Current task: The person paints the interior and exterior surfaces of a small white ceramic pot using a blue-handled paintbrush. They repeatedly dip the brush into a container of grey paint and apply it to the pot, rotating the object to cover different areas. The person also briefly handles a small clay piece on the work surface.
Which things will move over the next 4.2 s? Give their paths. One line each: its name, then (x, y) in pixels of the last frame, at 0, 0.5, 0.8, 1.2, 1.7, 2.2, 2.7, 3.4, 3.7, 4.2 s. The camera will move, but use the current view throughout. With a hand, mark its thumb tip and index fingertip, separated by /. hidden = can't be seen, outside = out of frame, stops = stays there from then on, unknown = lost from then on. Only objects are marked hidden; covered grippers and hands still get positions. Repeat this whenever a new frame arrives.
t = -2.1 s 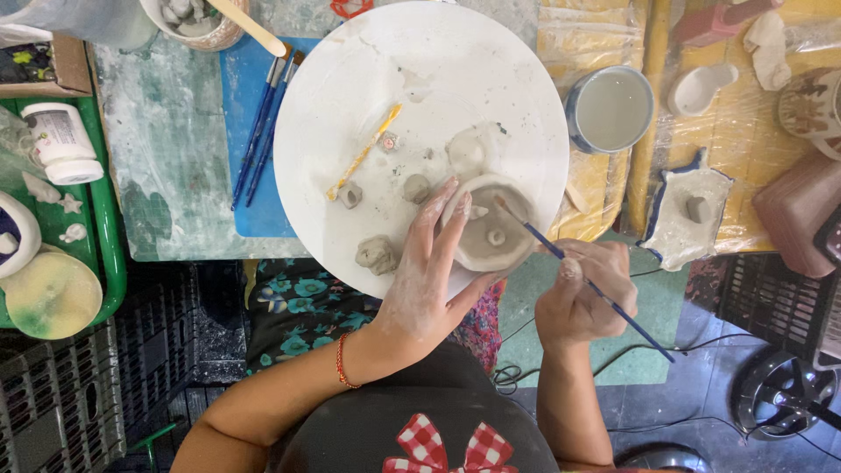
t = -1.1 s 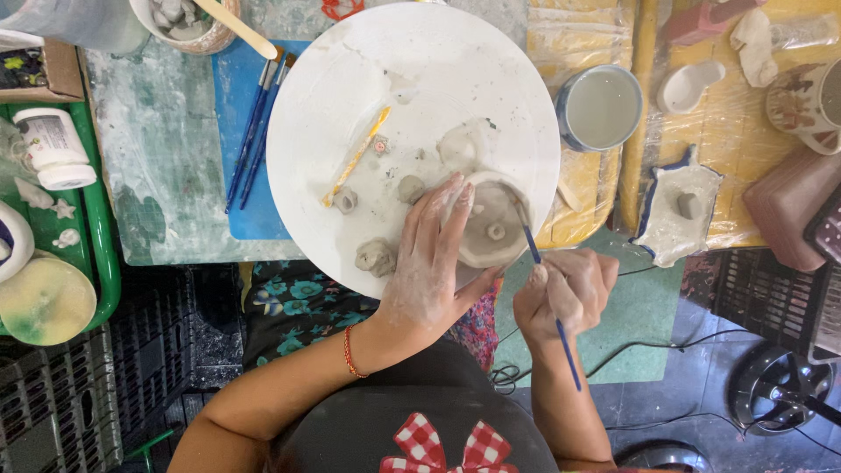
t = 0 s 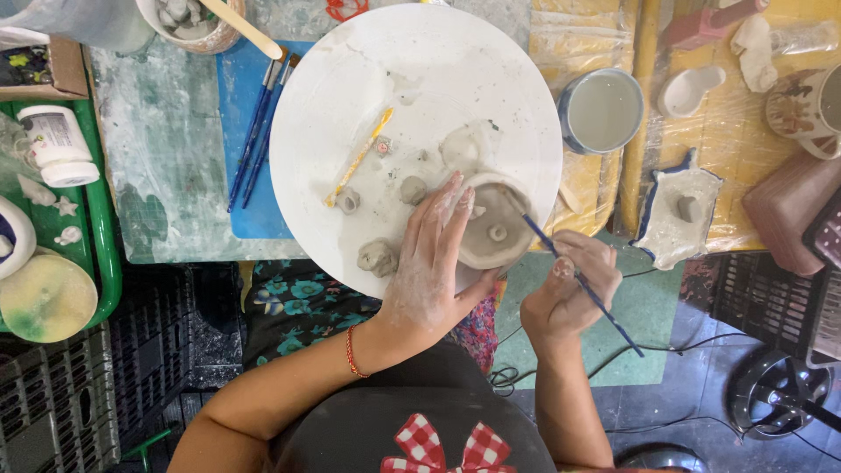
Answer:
small grey-white clay pot: (491, 221) (490, 222) (491, 224) (487, 229) (494, 258) (492, 274) (475, 284) (466, 277) (460, 271) (458, 336)
blue-handled paintbrush: (574, 275) (573, 280) (629, 279) (652, 300) (632, 289) (617, 269) (647, 320) (560, 363) (533, 380) (618, 387)
left hand: (492, 278)/(465, 192) (490, 273)/(467, 194) (499, 279)/(464, 191) (500, 277)/(468, 192) (515, 306)/(433, 214) (456, 294)/(424, 189) (408, 248)/(489, 225) (409, 257)/(479, 213) (402, 269)/(466, 201) (388, 358)/(504, 245)
right hand: (561, 260)/(572, 250) (567, 259)/(573, 255) (619, 265)/(613, 259) (663, 298)/(654, 284) (683, 316)/(648, 297) (662, 305)/(630, 270) (674, 333)/(652, 307) (542, 313)/(540, 323) (524, 324)/(532, 337) (685, 448)/(662, 390)

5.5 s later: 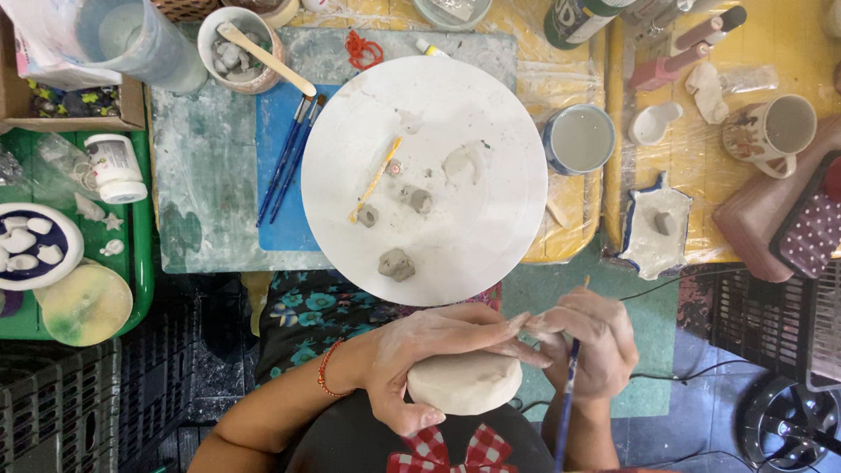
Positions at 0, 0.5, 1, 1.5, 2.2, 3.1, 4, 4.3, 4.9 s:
small grey-white clay pot: (464, 380) (468, 363) (462, 350) (450, 320) (468, 314) (466, 312) (460, 309) (400, 278) (414, 295)
blue-handled paintbrush: (570, 374) (609, 336) (559, 270) (637, 288) (703, 232) (652, 351) (665, 317) (582, 240) (510, 201)
left hand: (431, 414)/(509, 321) (456, 408)/(505, 320) (471, 399)/(476, 338) (454, 367)/(459, 278) (480, 366)/(485, 281) (476, 374)/(481, 271) (480, 367)/(475, 269) (434, 320)/(406, 227) (439, 340)/(427, 247)
right hand: (528, 314)/(549, 313) (540, 289)/(563, 286) (536, 245)/(546, 240) (627, 275)/(584, 273) (659, 203)/(635, 202) (652, 355)/(620, 322) (694, 332)/(662, 309) (588, 222)/(582, 219) (491, 208)/(495, 191)

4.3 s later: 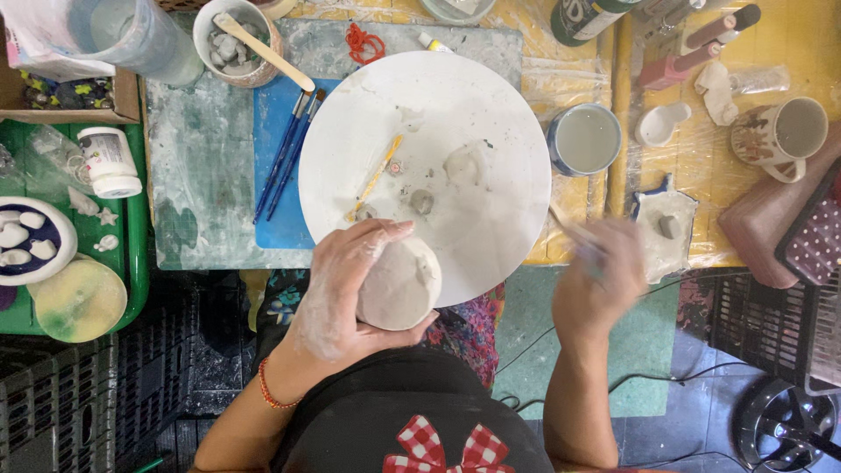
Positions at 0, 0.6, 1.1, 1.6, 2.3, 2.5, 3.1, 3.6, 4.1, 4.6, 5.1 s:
small grey-white clay pot: (396, 282) (410, 299) (415, 302) (420, 301) (434, 310) (427, 306) (431, 304) (434, 306) stops
blue-handled paintbrush: (581, 243) (508, 202) (609, 156) (599, 139) (603, 265) (592, 274) (527, 305) (523, 269) (528, 281) (519, 283) (537, 271)
left hand: (430, 324)/(402, 231) (435, 344)/(423, 251) (443, 348)/(429, 258) (445, 351)/(434, 255) (451, 360)/(447, 259) (447, 359)/(440, 258) (445, 358)/(449, 267) (446, 362)/(454, 282) (450, 364)/(452, 280) (451, 355)/(462, 291) (458, 358)/(463, 293)
right hand: (587, 224)/(581, 222) (488, 209)/(493, 192) (590, 162)/(603, 153) (586, 149)/(602, 136) (544, 293)/(540, 281) (539, 293)/(533, 285) (472, 304)/(484, 289) (472, 303)/(491, 279) (484, 299)/(501, 272) (471, 309)/(488, 273) (476, 313)/(500, 251)

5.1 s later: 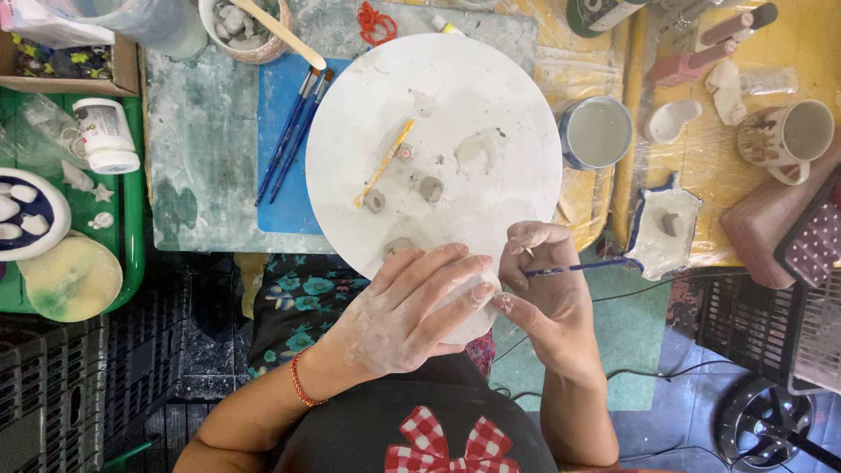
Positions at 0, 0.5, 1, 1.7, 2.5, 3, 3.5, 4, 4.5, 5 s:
small grey-white clay pot: (456, 301) (469, 319) (465, 315) (470, 336) (435, 282) (467, 259) (507, 265) (499, 267) (494, 247) (497, 249)
blue-handled paintbrush: (559, 269) (557, 270) (574, 291) (640, 270) (660, 174) (747, 252) (626, 402) (585, 398) (593, 391) (610, 427)
left hand: (470, 352)/(486, 289) (471, 375)/(496, 307) (467, 368)/(503, 297) (482, 397)/(493, 281) (378, 244)/(454, 220) (399, 210)/(510, 196) (428, 213)/(530, 158) (423, 218)/(523, 172) (426, 194)/(524, 163) (437, 191)/(534, 175)
right hand: (494, 309)/(521, 247) (510, 296)/(569, 241) (502, 303)/(576, 251) (621, 251)/(589, 245) (651, 156)/(648, 163) (762, 252)/(733, 248) (594, 364)/(608, 342) (554, 361)/(568, 342) (570, 360)/(569, 330) (565, 374)/(549, 346)

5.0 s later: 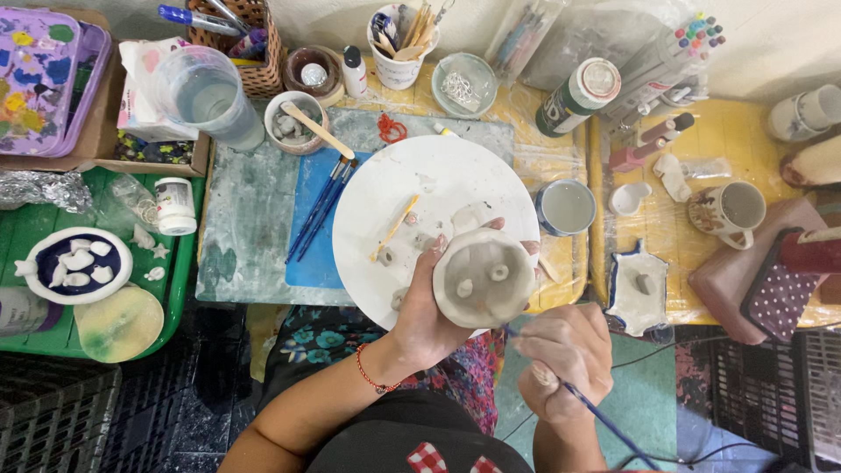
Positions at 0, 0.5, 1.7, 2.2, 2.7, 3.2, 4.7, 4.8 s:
small grey-white clay pot: (482, 279) (482, 231) (471, 120) (458, 106) (455, 103) (443, 90) (439, 84) (437, 86)
blue-handled paintbrush: (576, 392) (674, 269) (706, 166) (699, 142) (690, 120) (632, 136) (667, 97) (654, 84)
left hand: (435, 235)/(504, 224) (431, 196)/(488, 171) (418, 15)/(513, 50) (421, 3)/(533, 35) (412, 8)/(506, 31) outside/(516, 11) outside/(505, 8) outside/(503, 5)
right hand: (534, 347)/(524, 336) (659, 254)/(650, 254) (671, 120)/(655, 126) (640, 82)/(647, 86) (648, 69)/(649, 88) (569, 93)/(585, 94) (645, 79)/(645, 70) (624, 69)/(622, 72)

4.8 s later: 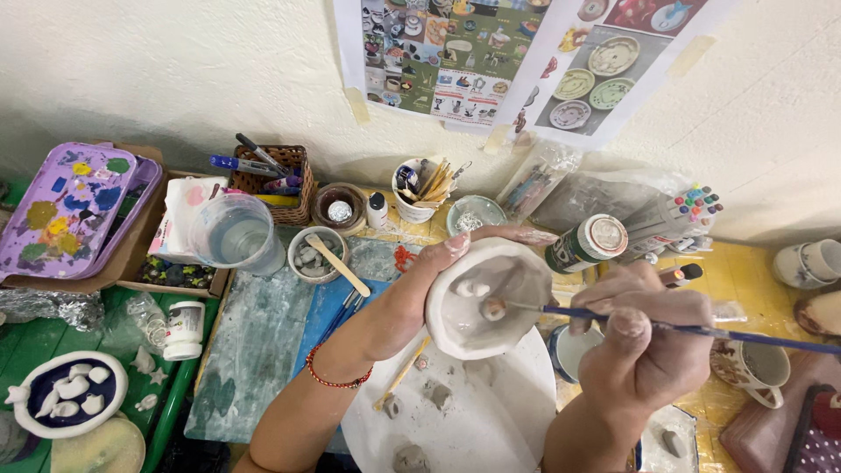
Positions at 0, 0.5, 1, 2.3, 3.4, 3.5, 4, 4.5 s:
blue-handled paintbrush: (664, 328) (665, 346) (668, 339) (601, 350) (593, 423) (598, 401) stops
left hand: (463, 232)/(537, 238) (448, 220)/(526, 233) (445, 219)/(527, 229) (455, 234)/(524, 236) (447, 273)/(520, 247) (447, 276)/(521, 249) (437, 282)/(515, 251) (441, 253)/(522, 235)
right hand: (641, 322)/(635, 304) (646, 338)/(640, 315) (643, 328)/(637, 306) (589, 355)/(601, 358) (574, 403)/(582, 376) (588, 384)/(603, 366) (579, 373)/(586, 358) (579, 367)/(588, 358)

